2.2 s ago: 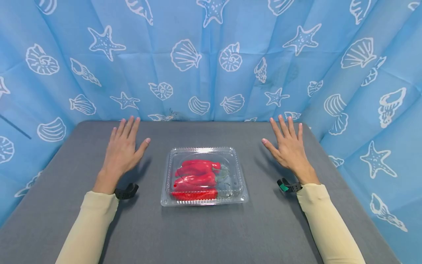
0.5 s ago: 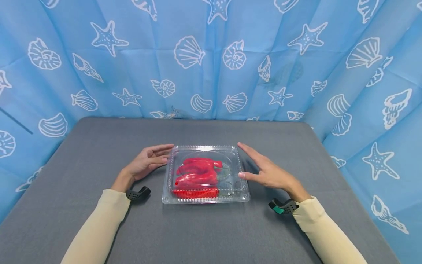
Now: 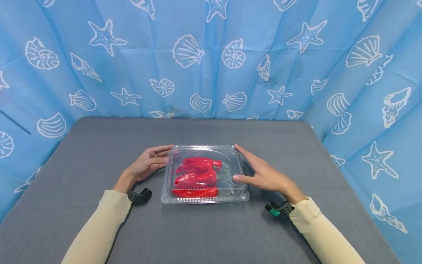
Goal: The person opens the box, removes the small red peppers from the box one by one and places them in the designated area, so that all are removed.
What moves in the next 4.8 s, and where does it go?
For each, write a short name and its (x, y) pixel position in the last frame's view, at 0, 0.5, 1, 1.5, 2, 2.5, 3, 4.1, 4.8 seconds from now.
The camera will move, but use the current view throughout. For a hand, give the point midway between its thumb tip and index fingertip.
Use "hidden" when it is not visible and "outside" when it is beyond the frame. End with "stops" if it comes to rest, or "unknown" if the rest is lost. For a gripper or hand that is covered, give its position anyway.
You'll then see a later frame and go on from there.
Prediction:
clear plastic clamshell box: (206, 174) (205, 173) (203, 171) (203, 171) (202, 169) (201, 169) (202, 168) (205, 159) (205, 166)
right hand: (239, 161) (241, 159) (235, 176) (236, 176) (238, 172) (240, 170) (245, 159) (240, 147) (239, 151)

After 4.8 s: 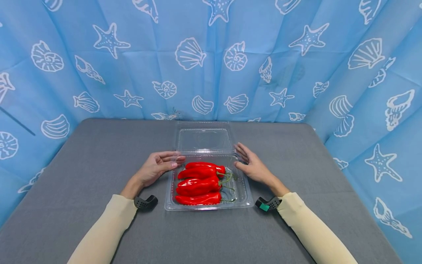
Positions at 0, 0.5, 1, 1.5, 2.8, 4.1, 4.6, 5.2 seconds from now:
small red pepper: (198, 186) (198, 186) (198, 186) (198, 186) (221, 146) (252, 141) stops
right hand: (241, 153) (241, 151) (229, 155) (211, 184) (237, 150) (262, 144) (258, 145) (258, 144)

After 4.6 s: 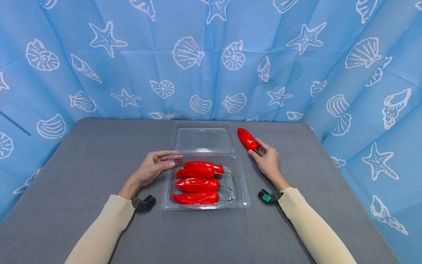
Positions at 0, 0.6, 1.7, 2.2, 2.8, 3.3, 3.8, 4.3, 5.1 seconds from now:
small red pepper: (196, 172) (196, 172) (196, 172) (196, 172) (196, 172) (196, 172) (196, 172) (198, 160) (248, 122)
right hand: (256, 144) (256, 143) (257, 139) (239, 140) (211, 167) (207, 173) (208, 174) (214, 162) (259, 127)

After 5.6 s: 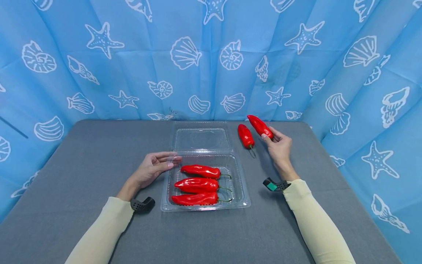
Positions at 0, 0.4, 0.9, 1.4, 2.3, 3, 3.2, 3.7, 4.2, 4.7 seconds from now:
small red pepper: (260, 127) (260, 134) (258, 134) (256, 135) stops
right hand: (270, 131) (269, 137) (265, 138) (266, 138) (263, 138) (264, 135) (262, 132) (237, 139) (214, 163) (199, 194)

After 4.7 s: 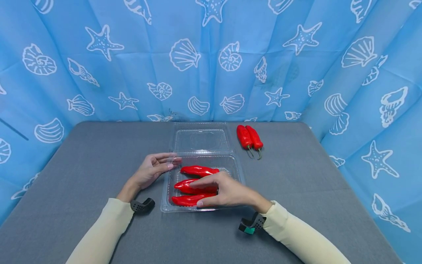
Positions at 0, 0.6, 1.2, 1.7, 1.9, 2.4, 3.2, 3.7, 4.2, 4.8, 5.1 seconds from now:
small red pepper: (193, 200) (195, 199) (198, 196) (205, 180) (214, 167) (250, 134) (269, 140) (269, 141) (269, 139) (265, 136) (264, 136)
right hand: (198, 194) (200, 201) (203, 198) (210, 180) (217, 167) (253, 131) (275, 136) (274, 137) (273, 140) (272, 135) (271, 134)

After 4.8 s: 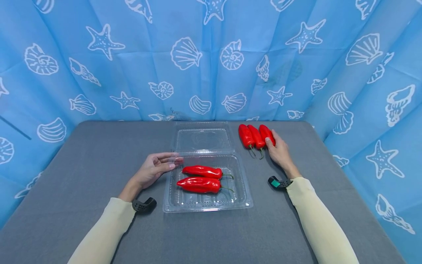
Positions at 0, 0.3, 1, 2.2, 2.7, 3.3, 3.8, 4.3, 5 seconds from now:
small red pepper: (200, 185) (200, 185) (200, 185) (200, 185) (200, 185) (199, 187) (200, 189) (202, 177) (228, 145)
right hand: (274, 134) (273, 133) (276, 129) (227, 147) (206, 176) (205, 188) (205, 194) (208, 182) (234, 151)

